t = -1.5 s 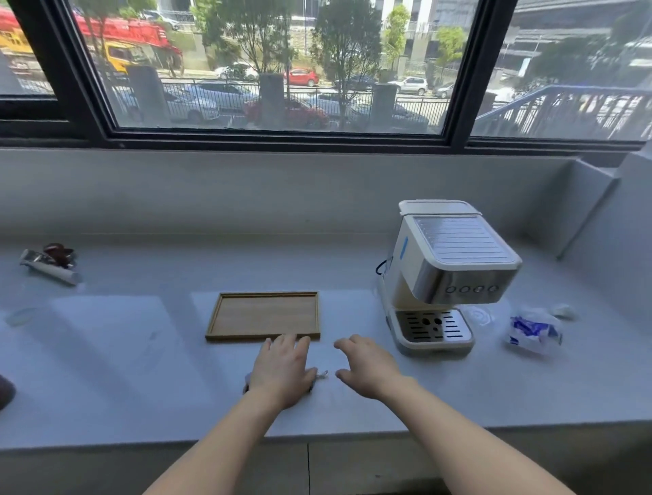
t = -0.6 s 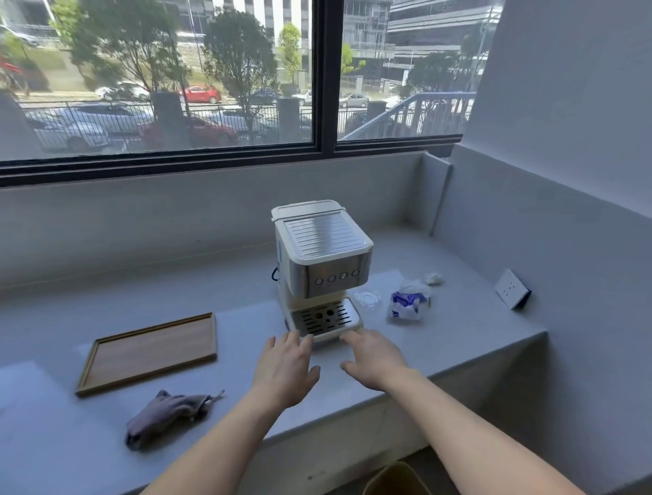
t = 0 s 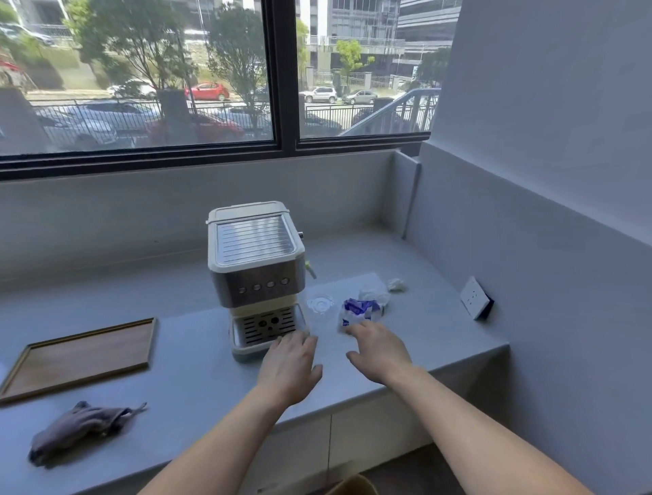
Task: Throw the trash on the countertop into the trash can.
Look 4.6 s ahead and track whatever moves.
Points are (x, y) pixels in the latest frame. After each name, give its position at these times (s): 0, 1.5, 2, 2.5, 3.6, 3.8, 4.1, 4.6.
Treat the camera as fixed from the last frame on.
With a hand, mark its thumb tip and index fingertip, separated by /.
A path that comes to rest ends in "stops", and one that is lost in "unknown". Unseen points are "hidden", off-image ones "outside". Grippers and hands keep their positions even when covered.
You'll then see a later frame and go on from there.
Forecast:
clear plastic lid: (320, 305) (325, 302) (335, 307) (342, 309) (349, 391) (349, 420) (354, 485) outside
blue and white wrapper: (360, 312) (350, 316) (358, 314) (371, 317) (380, 394) (390, 429) (392, 481) outside
left hand: (320, 361)/(314, 340) (310, 335)/(318, 324) (310, 328)/(319, 322) (318, 336)/(328, 327) (339, 416)/(340, 420) (341, 464)/(344, 459) outside outside
right hand: (350, 349)/(347, 326) (357, 320)/(357, 305) (364, 315)/(363, 304) (376, 318)/(378, 305) (386, 398)/(394, 393) (396, 435)/(406, 432) (400, 484)/(407, 478) outside

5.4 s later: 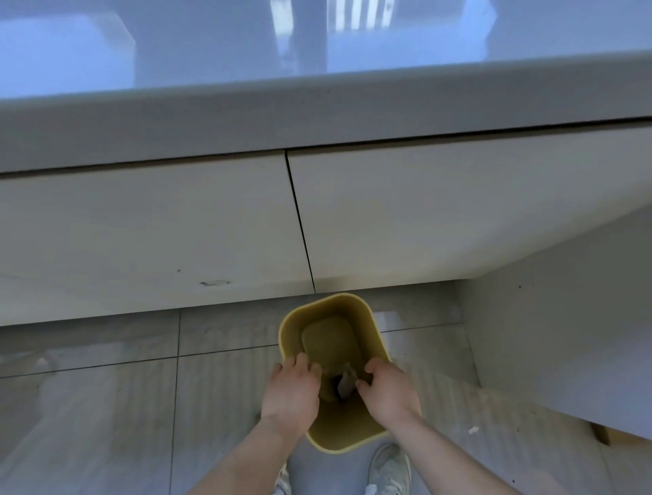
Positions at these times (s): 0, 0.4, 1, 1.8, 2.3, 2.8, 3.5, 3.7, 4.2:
large crumpled white tissue: outside outside outside outside outside outside outside outside (417, 18)
left hand: (312, 384)/(317, 376) (313, 368)/(314, 353) (318, 350)/(314, 326) unknown
right hand: (358, 372)/(361, 374) (352, 362)/(355, 358) (403, 342)/(413, 304) unknown

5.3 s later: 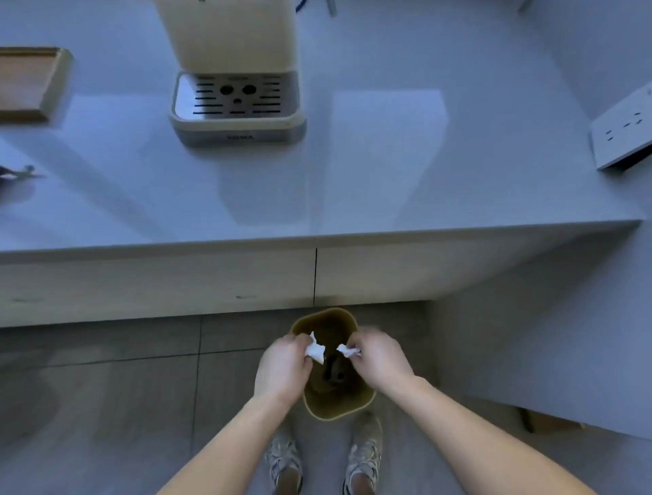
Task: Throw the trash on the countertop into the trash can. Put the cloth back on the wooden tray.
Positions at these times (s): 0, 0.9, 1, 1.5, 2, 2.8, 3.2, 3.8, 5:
small crumpled white tissue: (348, 351) (333, 337) (331, 336) (331, 336) (331, 336) hidden hidden hidden hidden
gray cloth: (10, 173) (10, 173) (10, 173) (10, 173) (10, 173) (10, 173) (10, 173) outside outside
left hand: (309, 351)/(312, 351) (307, 363)/(308, 346) (305, 363)/(305, 345) (305, 359)/(299, 340) (249, 372)/(219, 327) outside outside outside outside
right hand: (353, 346)/(347, 347) (343, 353)/(341, 349) (340, 351)/(338, 344) (333, 345)/(329, 332) (311, 345)/(314, 311) outside/(6, 252) outside outside outside

